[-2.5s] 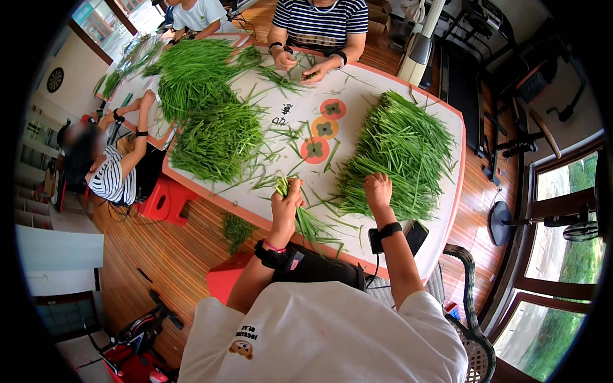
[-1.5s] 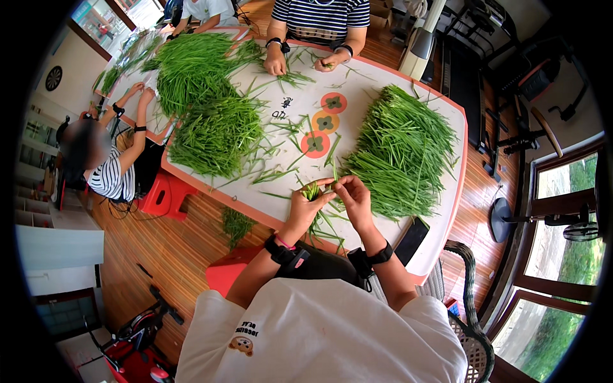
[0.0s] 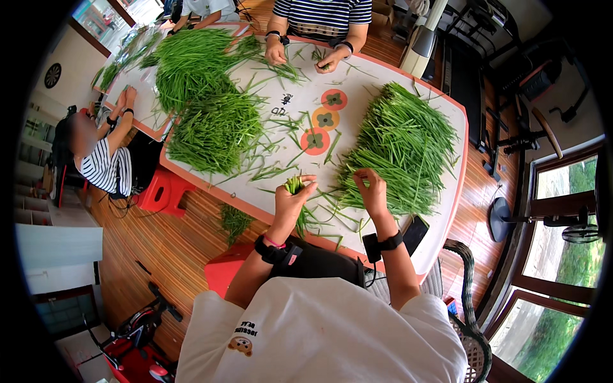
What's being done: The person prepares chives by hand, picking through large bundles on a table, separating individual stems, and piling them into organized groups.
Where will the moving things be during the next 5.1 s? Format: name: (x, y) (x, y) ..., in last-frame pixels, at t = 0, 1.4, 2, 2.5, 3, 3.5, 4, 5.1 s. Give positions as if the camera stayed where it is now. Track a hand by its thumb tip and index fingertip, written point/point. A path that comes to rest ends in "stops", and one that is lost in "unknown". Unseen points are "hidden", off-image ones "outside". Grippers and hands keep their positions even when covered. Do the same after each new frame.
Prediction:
bunch of green chives: (297, 199) (306, 199) (309, 207) (300, 216) (285, 222) (254, 257) (253, 229) (267, 245)
left hand: (315, 183)/(315, 180) (319, 179)/(322, 178) (315, 184)/(318, 190) (309, 203)/(314, 203) (290, 212)/(292, 209) (232, 230)/(237, 225) (258, 216)/(261, 211) (254, 214)/(263, 212)
right hand: (353, 179)/(356, 176) (331, 192)/(334, 186) (327, 194)/(327, 191) (323, 206)/(322, 205) (302, 216)/(303, 215) (263, 227)/(265, 225) (260, 220)/(262, 218) (340, 206)/(342, 199)

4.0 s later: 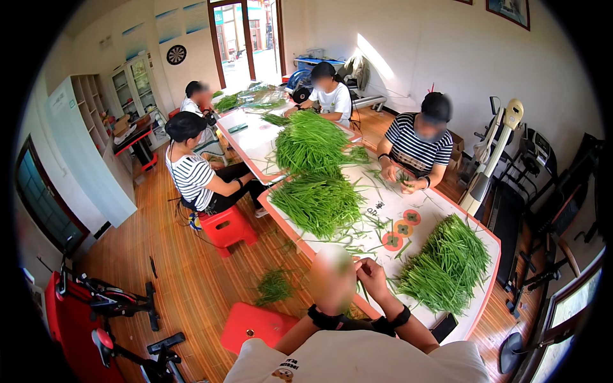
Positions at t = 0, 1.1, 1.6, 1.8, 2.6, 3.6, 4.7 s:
bunch of green chives: (343, 273) (350, 287) (369, 287) (369, 289) (351, 285) (347, 280) (369, 284)
left hand: (355, 263)/(355, 263) (354, 260)/(358, 263) (388, 271)/(386, 276) (390, 278)/(387, 280) (367, 267)/(365, 269) (335, 252)/(338, 256) (383, 269)/(383, 266)
right hand: (356, 266)/(356, 266) (397, 291)/(400, 286) (392, 270)/(396, 261) (399, 264)/(403, 259) (418, 265)/(422, 263) (395, 292)/(397, 289) (393, 274)/(397, 270)

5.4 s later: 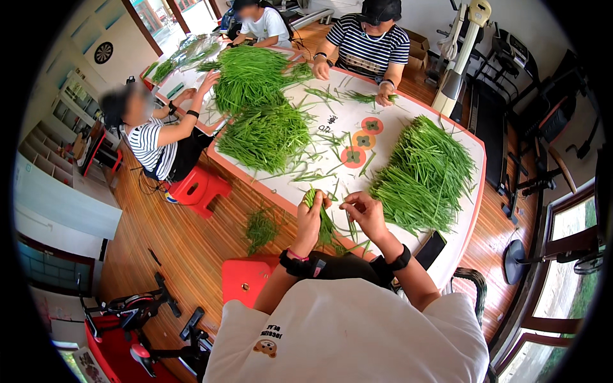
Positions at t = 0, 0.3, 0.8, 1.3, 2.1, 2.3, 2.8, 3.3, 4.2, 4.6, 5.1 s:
bunch of green chives: (320, 216) (319, 218) (313, 222) (331, 214) (339, 205) (336, 195) (344, 207) (344, 209) (335, 205) (336, 207) (344, 210)
left hand: (319, 191)/(326, 201) (325, 199)/(328, 204) (305, 196)/(311, 205) (348, 197)/(348, 197) (350, 188)/(351, 189) (347, 188)/(348, 188) (357, 194)/(357, 200) (358, 195)/(358, 200) (341, 181)/(341, 180) (341, 184)/(343, 183) (358, 192)/(357, 191)
right hand: (343, 206)/(346, 203) (334, 211)/(336, 209) (386, 209)/(389, 206) (371, 194)/(372, 191) (370, 195)/(371, 193) (370, 197)/(371, 195) (412, 231)/(432, 225) (414, 252)/(433, 263) (387, 219)/(388, 212) (390, 217)/(390, 214) (389, 203)/(392, 202)

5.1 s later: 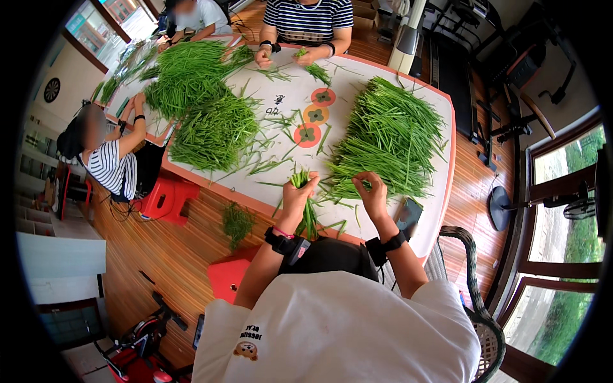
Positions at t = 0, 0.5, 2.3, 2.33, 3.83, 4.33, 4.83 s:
bunch of green chives: (305, 199) (301, 203) (297, 197) (296, 198) (307, 203) (299, 184) (292, 178)
left hand: (316, 178)/(315, 176) (294, 173)/(301, 177) (308, 176)/(310, 179) (305, 175)/(308, 178) (316, 180)/(316, 185) (311, 165)/(314, 170) (303, 152)/(307, 156)
right hand: (354, 181)/(357, 179) (353, 189)/(356, 186) (324, 178)/(321, 180) (325, 177)/(322, 178) (324, 188)/(326, 185) (319, 182)/(323, 181) (346, 264)/(349, 263)

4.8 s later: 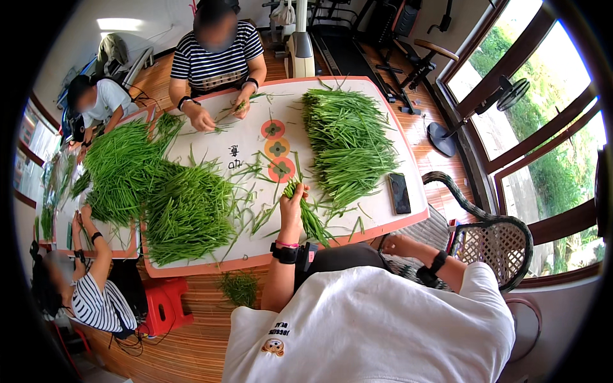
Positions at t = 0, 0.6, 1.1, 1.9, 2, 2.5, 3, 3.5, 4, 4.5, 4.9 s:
bunch of green chives: (306, 213) (307, 219) (290, 225) (316, 206) (328, 200) (326, 206) (300, 223) (317, 209) (317, 207) (307, 213) (304, 220)
left hand: (304, 185)/(307, 186) (307, 190)/(311, 194) (277, 199)/(280, 204) (327, 186)/(325, 185) (335, 180)/(333, 183) (323, 185)/(324, 186) (290, 198)/(290, 199) (322, 186)/(320, 184) (307, 186)/(307, 185) (293, 193)/(297, 195) (292, 197)/(294, 199)
right hand: (384, 253)/(384, 251) (393, 321)/(387, 321) (358, 211)/(355, 207) (343, 187)/(344, 182) (342, 189)/(343, 183) (333, 183)/(333, 180) (341, 189)/(340, 188) (331, 190)/(331, 183) (321, 195)/(320, 188) (347, 180)/(343, 178) (340, 179)/(340, 176)

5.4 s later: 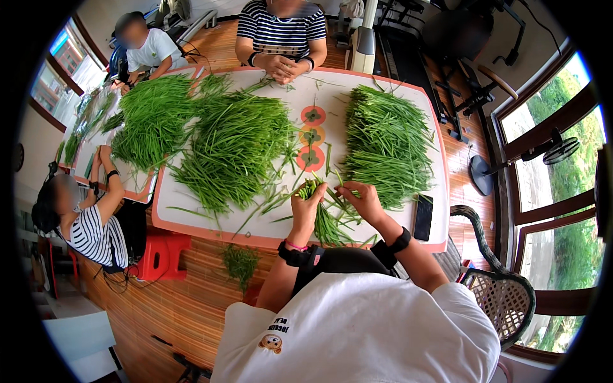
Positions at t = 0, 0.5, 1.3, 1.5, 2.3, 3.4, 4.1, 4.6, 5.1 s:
bunch of green chives: (319, 211) (322, 212) (313, 210) (310, 210) (308, 213) (274, 212) (221, 169) hidden hidden
left hand: (325, 184)/(323, 188) (329, 190)/(330, 194) (310, 184)/(312, 185) (306, 186)/(308, 186) (304, 187)/(306, 187) (257, 183)/(262, 184) (210, 161)/(213, 149) (249, 188)/(239, 171) (273, 219)/(269, 212)
right hand: (340, 193)/(340, 190) (334, 196)/(333, 192) (368, 190)/(368, 186) (368, 191)/(369, 187) (363, 194)/(361, 192) (341, 207)/(341, 204) (364, 218)/(365, 214) (363, 224)/(364, 221) (360, 198)/(360, 192)

